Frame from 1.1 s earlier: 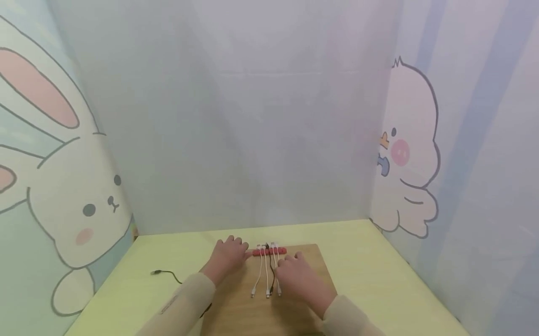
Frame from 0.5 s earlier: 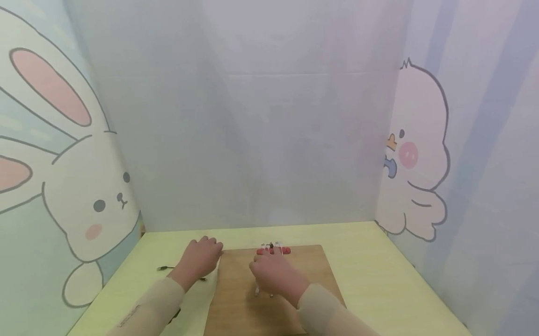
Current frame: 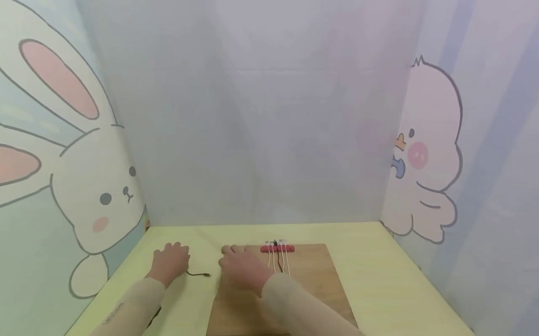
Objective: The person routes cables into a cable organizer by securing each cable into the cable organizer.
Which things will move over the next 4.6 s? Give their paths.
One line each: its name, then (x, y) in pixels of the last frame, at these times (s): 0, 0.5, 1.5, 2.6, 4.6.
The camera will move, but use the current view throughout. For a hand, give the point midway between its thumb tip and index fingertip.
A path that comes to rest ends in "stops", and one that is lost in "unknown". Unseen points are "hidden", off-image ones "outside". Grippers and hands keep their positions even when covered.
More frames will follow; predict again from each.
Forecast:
short black USB cable: (190, 273) (184, 265) (183, 275) (176, 322) (177, 319)
left hand: (183, 262) (168, 268) (165, 279) (173, 304) (166, 300)
right hand: (226, 272) (200, 290) (194, 315) outside outside

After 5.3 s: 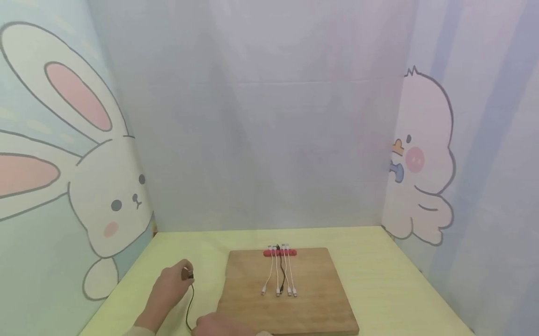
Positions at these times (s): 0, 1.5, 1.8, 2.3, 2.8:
short black USB cable: (190, 303) (265, 269) (284, 264) (298, 265) (299, 264)
left hand: (188, 283) (272, 243) (285, 242) (297, 244) (294, 246)
right hand: outside (275, 302) (294, 293) (306, 296) (303, 296)

